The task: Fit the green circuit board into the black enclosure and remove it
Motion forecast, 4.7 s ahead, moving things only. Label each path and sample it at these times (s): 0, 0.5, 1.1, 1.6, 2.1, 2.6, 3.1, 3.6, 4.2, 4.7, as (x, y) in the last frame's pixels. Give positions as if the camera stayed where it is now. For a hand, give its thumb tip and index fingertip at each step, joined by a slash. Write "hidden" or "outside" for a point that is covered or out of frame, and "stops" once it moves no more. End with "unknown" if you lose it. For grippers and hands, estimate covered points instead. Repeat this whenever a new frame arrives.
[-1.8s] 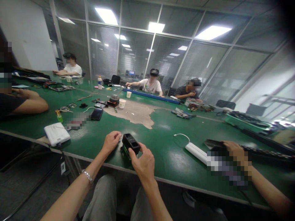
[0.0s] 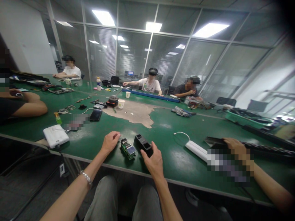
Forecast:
black plastic enclosure: (143, 146) (143, 144) (130, 144) (129, 145) (131, 142) (127, 149) (128, 149) (140, 138) (144, 145) (143, 144)
right hand: (144, 150)/(152, 142) (146, 148)/(150, 144) (134, 150)/(139, 144) (132, 152)/(137, 145) (134, 148)/(139, 143) (129, 154)/(136, 145) (128, 154)/(134, 147) (141, 143)/(145, 138) (144, 148)/(154, 140) (145, 146)/(150, 142)

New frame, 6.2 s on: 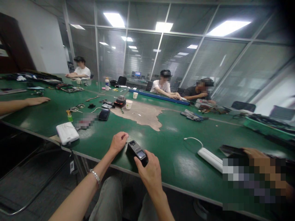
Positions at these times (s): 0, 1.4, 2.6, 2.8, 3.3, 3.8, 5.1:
black plastic enclosure: (137, 153) (154, 148) (136, 153) (137, 153) (139, 149) (159, 149) (140, 147)
right hand: (138, 157)/(144, 150) (155, 152)/(160, 147) (139, 159)/(145, 149) (139, 158)/(146, 147) (142, 153)/(145, 147) (159, 151)/(164, 149) (143, 153)/(147, 144)

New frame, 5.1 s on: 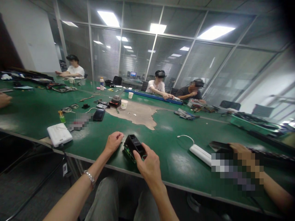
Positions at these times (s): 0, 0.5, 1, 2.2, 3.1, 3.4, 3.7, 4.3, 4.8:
black plastic enclosure: (135, 146) (133, 148) (131, 152) (156, 149) (143, 146) (136, 145) (133, 145) (131, 150) (134, 144)
right hand: (137, 151)/(142, 143) (136, 153)/(140, 144) (133, 157)/(137, 146) (158, 152)/(163, 146) (145, 149)/(152, 140) (137, 147)/(145, 138) (134, 147)/(141, 137) (132, 154)/(140, 143) (135, 146)/(142, 138)

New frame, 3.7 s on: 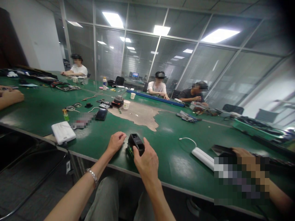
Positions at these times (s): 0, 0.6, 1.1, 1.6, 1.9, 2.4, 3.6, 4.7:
black plastic enclosure: (136, 145) (134, 150) (137, 144) (155, 148) (155, 149) (155, 151) (136, 149) (150, 140)
right hand: (137, 147)/(145, 138) (135, 154)/(143, 143) (139, 147)/(146, 138) (155, 151)/(163, 144) (154, 152)/(164, 143) (156, 153)/(161, 146) (137, 154)/(144, 142) (151, 143)/(159, 135)

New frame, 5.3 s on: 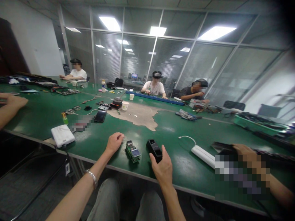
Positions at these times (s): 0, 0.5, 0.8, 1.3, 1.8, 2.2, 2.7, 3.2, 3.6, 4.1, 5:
black plastic enclosure: (154, 150) (155, 151) (151, 150) (135, 146) (132, 153) (131, 152) (153, 145) (155, 151) (154, 152) (137, 147) (131, 152)
right hand: (153, 154)/(163, 145) (156, 155)/(165, 148) (153, 153)/(161, 146) (136, 150)/(145, 140) (131, 158)/(140, 146) (132, 153)/(138, 141) (153, 147)/(161, 138) (154, 155)/(165, 145) (154, 155)/(162, 147) (137, 150)/(146, 140) (131, 155)/(139, 142)

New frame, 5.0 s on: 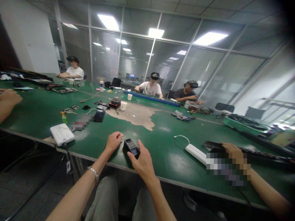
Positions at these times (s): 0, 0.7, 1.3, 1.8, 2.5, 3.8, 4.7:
black plastic enclosure: (131, 150) (141, 138) (153, 148) (154, 149) (134, 144) (142, 139) (147, 148)
right hand: (131, 153)/(139, 141) (142, 140)/(149, 131) (152, 150)/(162, 142) (154, 151)/(161, 145) (135, 147)/(142, 138) (143, 141)/(150, 132) (148, 151)/(155, 142)

